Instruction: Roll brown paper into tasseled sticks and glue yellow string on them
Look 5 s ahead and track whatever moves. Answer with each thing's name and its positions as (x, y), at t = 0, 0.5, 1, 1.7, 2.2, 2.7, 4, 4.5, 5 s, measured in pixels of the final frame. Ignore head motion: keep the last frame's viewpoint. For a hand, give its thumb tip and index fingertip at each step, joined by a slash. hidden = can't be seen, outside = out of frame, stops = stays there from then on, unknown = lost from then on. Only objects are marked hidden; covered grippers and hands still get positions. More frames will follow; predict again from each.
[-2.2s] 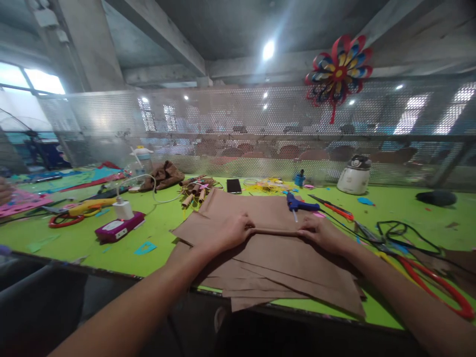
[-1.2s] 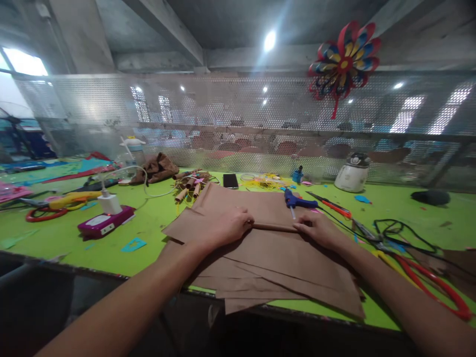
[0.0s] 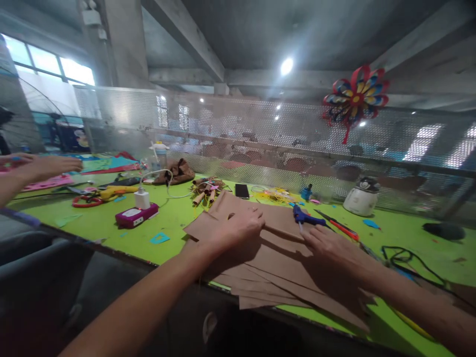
rolled brown paper tassel stick: (283, 234) (282, 237) (276, 221) (267, 215) (271, 224) (280, 235) (300, 260) (282, 238) (290, 235)
left hand: (258, 230)/(261, 231) (257, 224)/(260, 228) (272, 234)/(274, 237) (271, 209)/(271, 207) (275, 213)/(275, 212) (287, 226)/(288, 224) (243, 192)/(254, 194) (247, 170)/(244, 180) (238, 177)/(235, 185)
right hand: (315, 244)/(301, 237) (309, 263)/(304, 252) (303, 262)/(300, 248) (283, 255)/(280, 232) (294, 248)/(291, 247) (279, 214)/(275, 220) (296, 254)/(302, 281) (277, 213)/(274, 218) (285, 213)/(281, 215)

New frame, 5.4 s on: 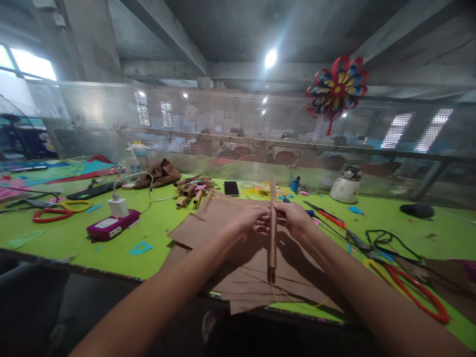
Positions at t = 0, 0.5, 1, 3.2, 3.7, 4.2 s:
rolled brown paper tassel stick: (273, 230) (274, 229) (274, 231) hidden (230, 209) (234, 212)
flat brown paper sheet: (253, 244) (253, 244) (253, 244) (269, 240) (268, 247) (264, 238)
right hand: (272, 205)/(273, 208) (268, 208)/(269, 212) (266, 208)/(272, 214) (281, 281)/(275, 256) (291, 286)/(283, 274) (304, 269)/(294, 272)

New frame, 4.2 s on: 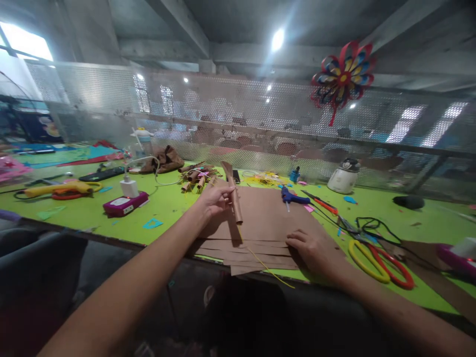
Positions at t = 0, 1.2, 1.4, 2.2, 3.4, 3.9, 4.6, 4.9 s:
rolled brown paper tassel stick: (234, 195) (263, 214) (263, 214) (260, 210) (265, 209) stops
blue hot glue gun: (291, 197) (287, 194) (290, 193) (304, 187) (301, 194) stops
flat brown paper sheet: (260, 218) (270, 216) stops
left hand: (235, 189)/(235, 188) (269, 205)/(267, 206) (270, 205)/(267, 206) (264, 203)/(264, 202) (271, 202)/(271, 201) stops
right hand: (294, 245)/(285, 247) (300, 199)/(294, 196) unknown

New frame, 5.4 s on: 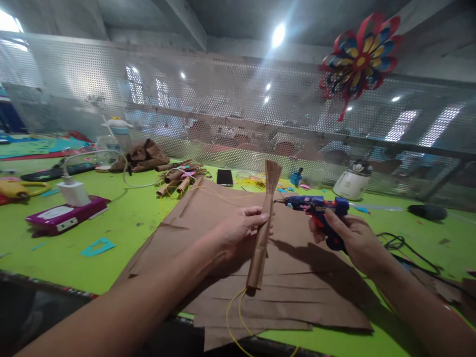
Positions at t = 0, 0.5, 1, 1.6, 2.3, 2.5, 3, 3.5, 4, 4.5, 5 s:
blue hot glue gun: (321, 208) (322, 211) (326, 206) (321, 207) (320, 209) (320, 212) (324, 210) (319, 217) (319, 215) (319, 215) (316, 219)
right hand: (324, 214)/(314, 230) (326, 216)/(316, 231) (328, 214)/(315, 222) (324, 215)/(312, 224) (323, 216)/(311, 226) (323, 219)/(312, 232) (327, 217)/(314, 227) (324, 223)/(316, 241) (320, 220)/(316, 240) (322, 222)/(320, 243) (320, 226)/(319, 247)

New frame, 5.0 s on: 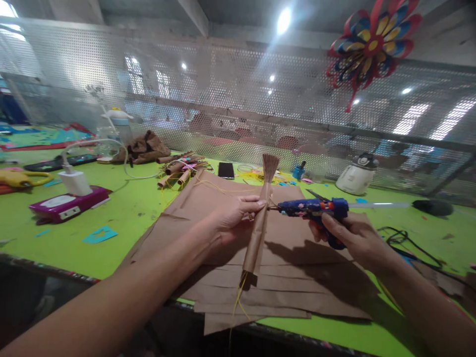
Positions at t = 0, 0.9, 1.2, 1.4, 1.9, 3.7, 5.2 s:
right hand: (321, 217)/(319, 238) (321, 223)/(319, 242) (320, 225)/(318, 242) (319, 223)/(317, 241) (319, 227)/(321, 248) (322, 228)/(323, 245) (327, 210)/(318, 225)

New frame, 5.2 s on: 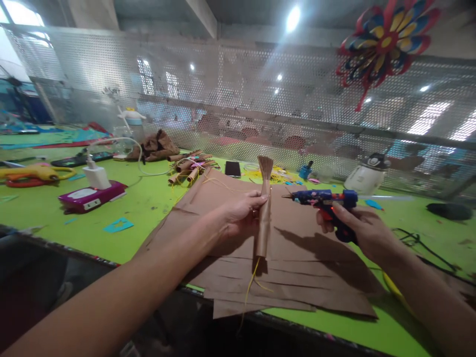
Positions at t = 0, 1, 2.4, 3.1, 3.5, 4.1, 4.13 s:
rolled brown paper tassel stick: (264, 209) (271, 213) (260, 199) (261, 202) (270, 207) (276, 215) (275, 215)
blue hot glue gun: (328, 202) (330, 200) (324, 214) (293, 217) (293, 222) stops
left hand: (272, 200)/(270, 199) (281, 203)/(281, 200) (267, 191)/(266, 190) (269, 196)/(267, 196) (278, 196)/(286, 192) (281, 206)/(292, 204) (281, 206)/(292, 204)
right hand: (333, 208)/(324, 222) (333, 205)/(322, 216) (329, 221)/(322, 235) (303, 228)/(295, 217) (288, 195)/(272, 192) (294, 180)/(275, 185) (293, 181)/(275, 185)

